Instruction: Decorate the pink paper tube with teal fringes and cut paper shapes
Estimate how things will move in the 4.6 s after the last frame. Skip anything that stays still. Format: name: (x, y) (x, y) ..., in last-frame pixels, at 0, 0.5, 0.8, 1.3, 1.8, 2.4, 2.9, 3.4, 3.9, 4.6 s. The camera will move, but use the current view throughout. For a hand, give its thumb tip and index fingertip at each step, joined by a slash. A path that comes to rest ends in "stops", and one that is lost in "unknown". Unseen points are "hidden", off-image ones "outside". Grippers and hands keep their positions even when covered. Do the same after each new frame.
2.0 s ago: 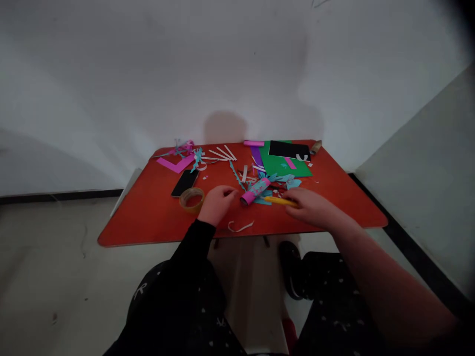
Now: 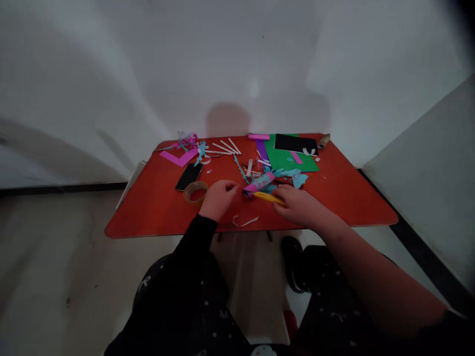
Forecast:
yellow utility knife: (268, 198) (266, 197) (266, 198) (264, 197) (248, 198) (230, 194) (228, 194) (227, 194) (224, 198) (232, 205)
pink paper tube with teal fringes: (260, 183) (260, 183) (260, 183) (260, 183) (256, 183) (242, 186) stops
left hand: (239, 187)/(240, 189) (239, 187)/(240, 189) (238, 187)/(240, 189) (239, 187)/(240, 190) (236, 188)/(236, 189) (221, 188)/(221, 191) (220, 190)/(221, 192) (219, 191)/(219, 193) (219, 197)/(219, 200) (231, 187)/(232, 184)
right hand: (274, 203)/(274, 203) (273, 203)/(272, 204) (273, 204)/(272, 204) (270, 202)/(270, 204) (252, 208)/(246, 194) (240, 214)/(230, 199) (238, 210)/(229, 201) (237, 210)/(226, 200) (233, 214)/(227, 210) (292, 170)/(286, 169)

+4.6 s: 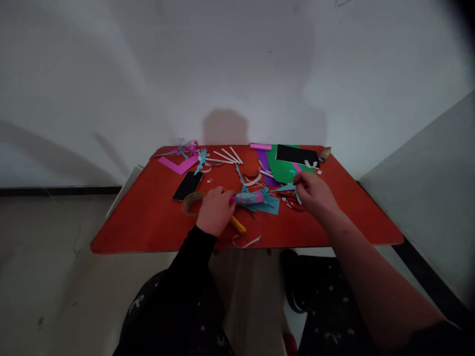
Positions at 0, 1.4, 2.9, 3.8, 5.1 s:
black paper sheet: (297, 155) (295, 148) (283, 154) (286, 224) (282, 209)
left hand: (234, 201)/(234, 196) (258, 182)/(260, 178) (255, 185)/(256, 182) (259, 210)/(260, 212) (257, 208)/(259, 212)
right hand: (298, 185)/(292, 184) (289, 163)/(291, 157) (285, 157)/(287, 161) (297, 246)/(286, 239) (279, 234)/(267, 227)

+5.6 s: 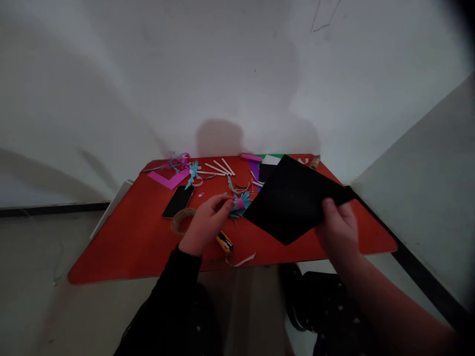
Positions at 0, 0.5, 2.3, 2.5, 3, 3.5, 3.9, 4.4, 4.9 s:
black paper sheet: (293, 199) (237, 217) (243, 208) (247, 208) (251, 212) (254, 232) (246, 238) (254, 246) (256, 244)
red-handled scissors: (287, 207) (287, 207) (298, 196) (294, 197) (293, 191) (290, 194) (287, 205) (284, 208) (301, 196)
left hand: (233, 201)/(235, 202) (221, 211)/(222, 212) (230, 204)/(230, 205) (233, 205)/(234, 203) (235, 209)/(238, 200) (246, 215)/(250, 208) (242, 211)/(243, 211) (255, 218)/(273, 210) (261, 216)/(276, 207)
right hand: (327, 201)/(317, 189) (283, 203)/(283, 207) (305, 180)/(285, 200) (296, 183)/(287, 194) (282, 188)/(285, 190) (275, 197)/(282, 194) (271, 210)/(270, 204) (280, 213)/(261, 209) (285, 200)/(283, 197)

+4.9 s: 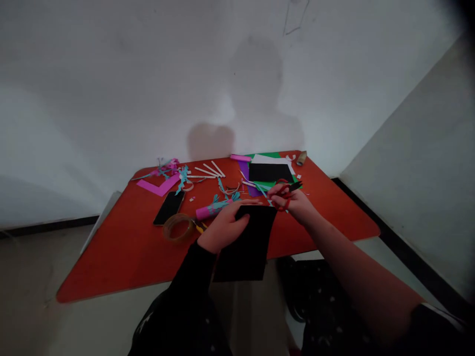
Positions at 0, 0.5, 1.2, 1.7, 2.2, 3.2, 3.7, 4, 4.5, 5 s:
black paper sheet: (246, 243) (250, 240) (257, 254) (249, 266) (240, 262) (245, 238) (244, 239) (246, 249) (238, 247) (242, 265)
red-handled scissors: (286, 193) (290, 191) (292, 192) (282, 204) (270, 218) (273, 204) (271, 204) (263, 211) (261, 209) (273, 216)
left hand: (249, 215)/(263, 205) (256, 214)/(262, 208) (255, 222)/(255, 219) (234, 224)/(238, 220) (233, 222)/(233, 218) (232, 211)/(233, 211) (232, 212)/(231, 216) (243, 216)/(244, 221) (235, 214)/(237, 220) (230, 220)/(230, 225)
right hand: (271, 198)/(270, 195) (279, 193)/(280, 193) (278, 198)/(277, 199) unknown

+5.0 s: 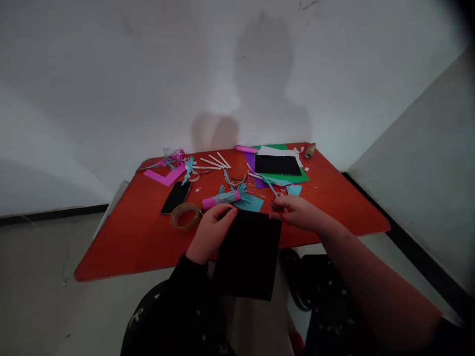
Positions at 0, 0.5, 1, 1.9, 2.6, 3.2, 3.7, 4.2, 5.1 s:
black paper sheet: (249, 253) (246, 238) (250, 241) (249, 172) (231, 171) (248, 178) (251, 181) (252, 187) (257, 195)
red-handled scissors: (280, 207) (292, 208) (269, 203) (284, 192) (260, 217) (263, 220) (266, 223) (267, 226) (268, 232)
left hand: (237, 209)/(237, 214) (230, 203)/(229, 206) (247, 200)/(248, 202) (257, 203)/(255, 215) (234, 197)/(231, 210) (242, 201)/(237, 213) (242, 203)/(234, 216) (243, 206)/(235, 219) (244, 212)/(234, 222)
right hand: (267, 217)/(283, 216) (285, 214)/(304, 215) (264, 217)/(267, 217) (271, 183)/(275, 188) (257, 226)/(255, 228) (258, 224)/(265, 233) (259, 226)/(269, 238) (261, 230)/(275, 242) (262, 235)/(279, 247)

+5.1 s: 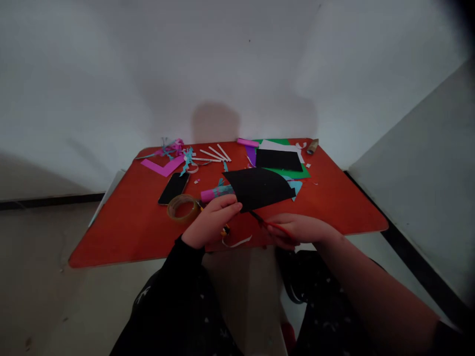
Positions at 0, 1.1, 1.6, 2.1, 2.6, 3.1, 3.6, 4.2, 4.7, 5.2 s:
black paper sheet: (258, 188) (253, 175) (244, 169) (242, 167) (240, 168) (240, 168) (239, 168) stops
red-handled scissors: (267, 225) hidden (264, 213) stops
left hand: (244, 205)/(233, 215) (242, 198)/(234, 211) (241, 194)/(238, 208) (243, 194)/(241, 209) stops

